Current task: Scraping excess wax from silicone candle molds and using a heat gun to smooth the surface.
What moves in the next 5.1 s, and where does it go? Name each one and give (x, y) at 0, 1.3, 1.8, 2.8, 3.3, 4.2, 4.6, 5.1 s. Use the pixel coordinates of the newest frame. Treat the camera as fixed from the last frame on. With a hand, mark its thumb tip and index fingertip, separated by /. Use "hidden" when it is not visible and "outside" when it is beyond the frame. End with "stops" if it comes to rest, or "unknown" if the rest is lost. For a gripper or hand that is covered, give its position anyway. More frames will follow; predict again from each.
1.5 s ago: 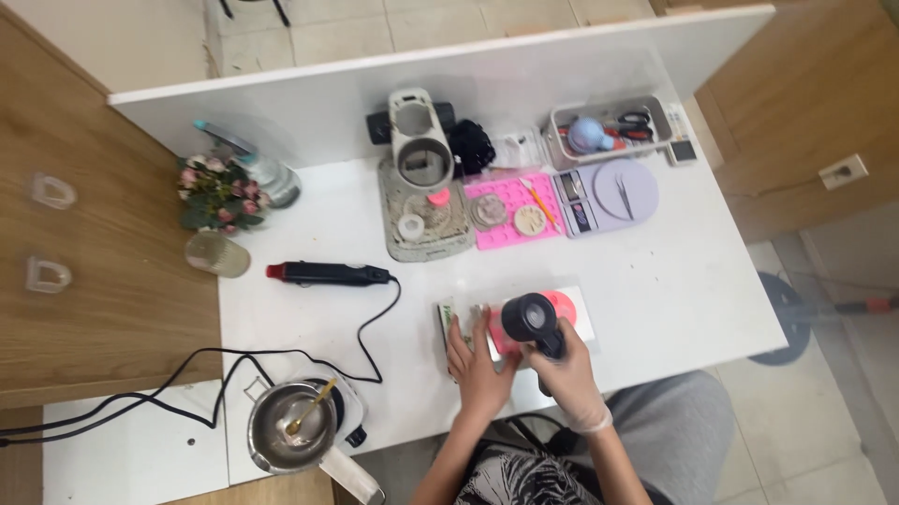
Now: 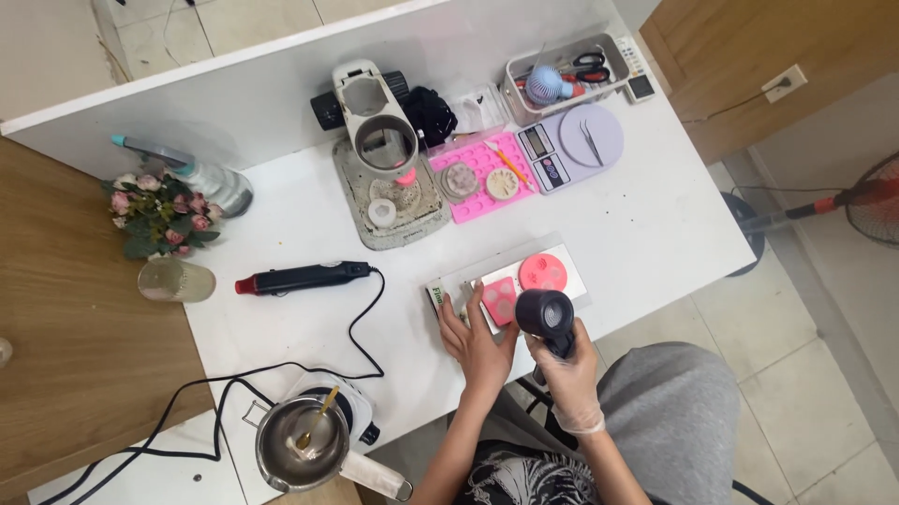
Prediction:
black handheld fan: (548, 318) (578, 317) (595, 336) (593, 350) (568, 330) (554, 313) (537, 315) (533, 316)
right hand: (530, 338)/(542, 323) (562, 336)/(568, 317) (578, 357)/(582, 338) (578, 373)/(581, 355) (555, 354)/(556, 342) (544, 334)/(544, 316) (530, 342)/(528, 317) (526, 343)/(525, 317)

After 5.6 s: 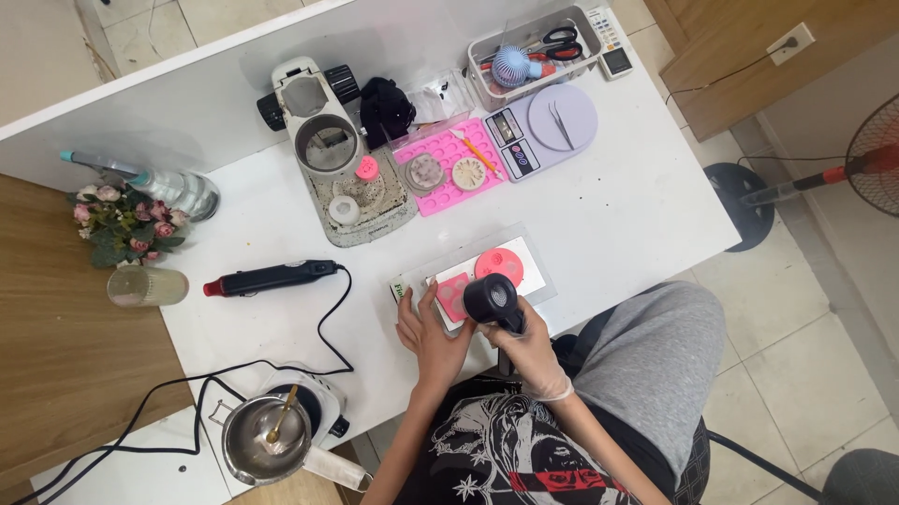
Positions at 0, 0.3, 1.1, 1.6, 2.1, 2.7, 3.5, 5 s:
black handheld fan: (496, 303) (484, 307) (474, 303) (481, 307) (507, 297) (527, 320) (534, 317) (500, 347)
left hand: (475, 320)/(429, 283) (469, 322)/(429, 285) (475, 329)/(426, 288) (474, 329)/(427, 288) (480, 322)/(428, 285) (481, 320)/(438, 285) (478, 328)/(447, 282) (474, 335)/(446, 286)
right hand: (485, 329)/(486, 305) (478, 332)/(478, 307) (472, 332)/(464, 305) (476, 334)/(472, 315) (499, 324)/(499, 307) (514, 341)/(519, 320) (518, 334)/(526, 315) (503, 353)/(514, 338)

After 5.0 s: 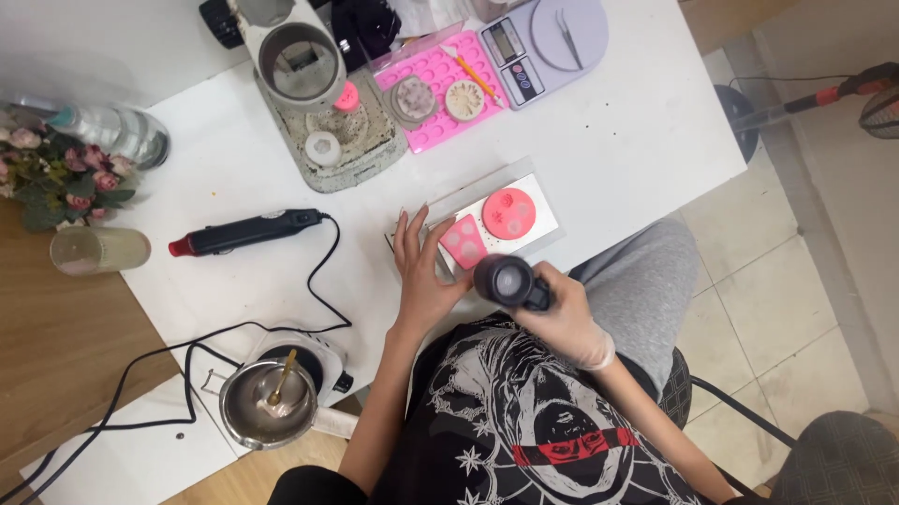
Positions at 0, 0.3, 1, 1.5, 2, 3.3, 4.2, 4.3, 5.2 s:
black handheld fan: (511, 283) (531, 306) (511, 234) (588, 214) (599, 160) (616, 187) (615, 214) (613, 219) (647, 205)
left hand: (483, 272)/(452, 219) (468, 257)/(456, 233) (411, 287)/(424, 267) (430, 303)/(429, 286) (465, 267)/(425, 236) (439, 302)/(460, 287) (461, 287)/(481, 275) (463, 284)/(482, 276) (429, 235)/(467, 250)
right hand: (516, 289)/(526, 274) (544, 303)/(552, 282) (520, 253)/(525, 240) (571, 232)/(578, 228) (592, 175)/(586, 176) (610, 193)/(603, 212) (611, 224)/(609, 224) (609, 226)/(605, 226) (638, 215)/(633, 206)

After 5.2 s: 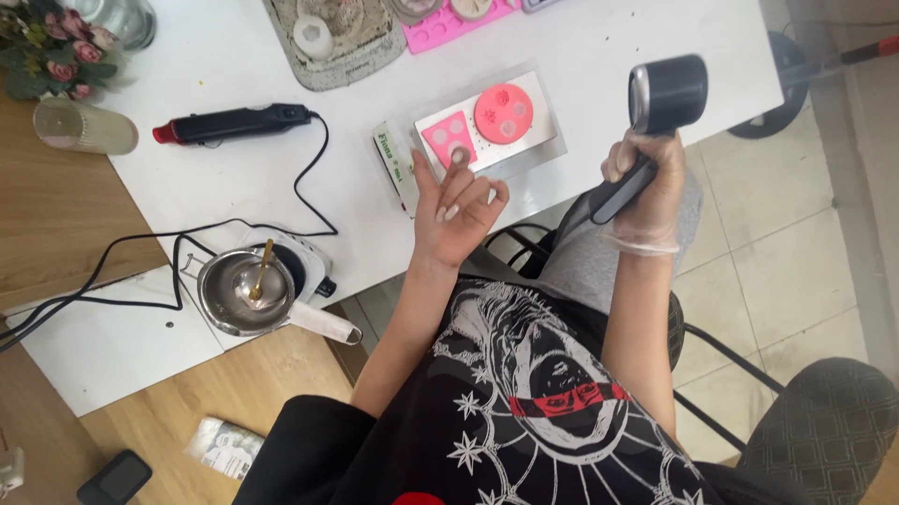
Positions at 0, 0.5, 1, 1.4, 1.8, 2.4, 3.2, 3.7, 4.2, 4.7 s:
black handheld fan: (656, 126) (660, 122) (661, 117) (668, 116) (674, 113) (675, 117) (658, 134) (614, 159) (568, 155) (623, 152)
left hand: (417, 148)/(453, 162) (416, 136)/(456, 149) (416, 137)/(462, 142) (412, 140)/(470, 138) (412, 145)/(473, 145) (416, 150)/(475, 153) (395, 160)/(470, 160) (391, 167)/(433, 170) (358, 197)/(374, 185) (403, 190)/(419, 166)
right hand: (645, 137)/(641, 128) (646, 130)/(644, 123) (647, 128)/(645, 118) (653, 127)/(649, 120) (659, 124)/(653, 121) (665, 127)/(655, 145) (652, 144)/(643, 143) (610, 169)/(608, 162) (570, 164)/(568, 181) (624, 155)/(615, 165)

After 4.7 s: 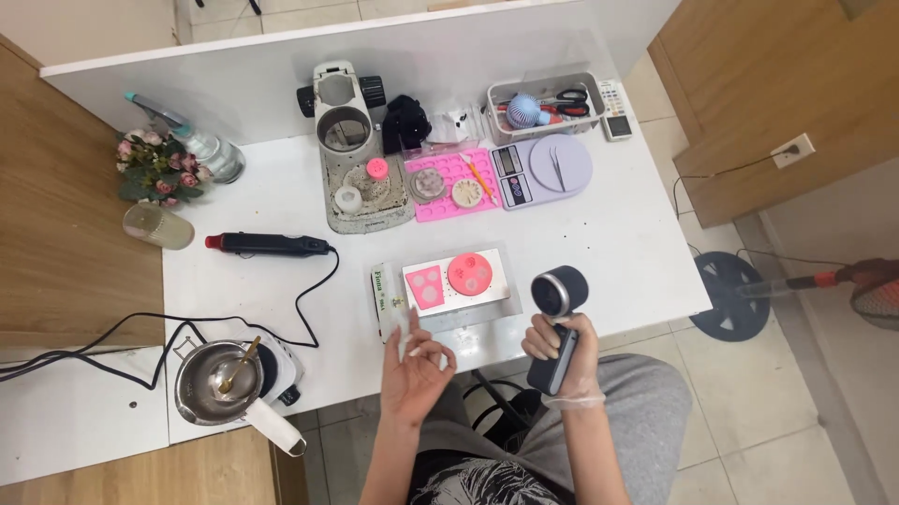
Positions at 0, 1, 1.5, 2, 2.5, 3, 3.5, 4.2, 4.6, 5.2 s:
black handheld fan: (559, 314) (590, 330) (585, 346) (582, 350) (562, 344) (562, 335) (563, 326) stops
left hand: (392, 326)/(408, 309) (385, 346)/(401, 324) (420, 363)/(432, 342) (414, 353)/(428, 345) (415, 340)/(431, 337) (416, 333)/(431, 330) (410, 321)/(428, 314) (412, 313)/(427, 307) (412, 315)/(428, 308) (395, 314)/(419, 297)
right hand: (560, 316)/(553, 324) (598, 330)/(593, 343) (595, 347)/(588, 359) (593, 353)/(586, 363) (574, 347)/(567, 360) (574, 337)/(565, 348) (572, 328)/(564, 339) stops

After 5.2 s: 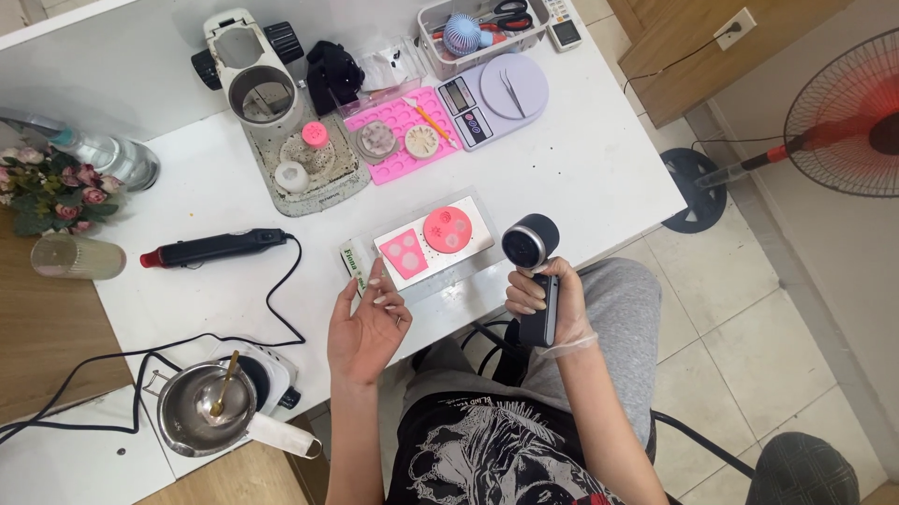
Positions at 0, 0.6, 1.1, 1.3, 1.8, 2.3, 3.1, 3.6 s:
black handheld fan: (534, 267) (531, 265) (525, 256) (520, 251) (506, 241) (480, 254) (472, 260) (473, 264)
left hand: (355, 284)/(378, 261) (313, 267)/(158, 263) (334, 261)/(195, 238) (334, 252)/(201, 224) (373, 248)/(284, 196) (428, 291)/(384, 223) (415, 282)/(383, 226) (412, 283)/(376, 233)
right hand: (545, 267)/(538, 279) (541, 265)/(535, 278) (538, 257)/(529, 267) (531, 250)/(523, 260) (517, 240)/(508, 250) (484, 258)/(480, 269) (472, 269)/(466, 267) (475, 270)/(469, 270)

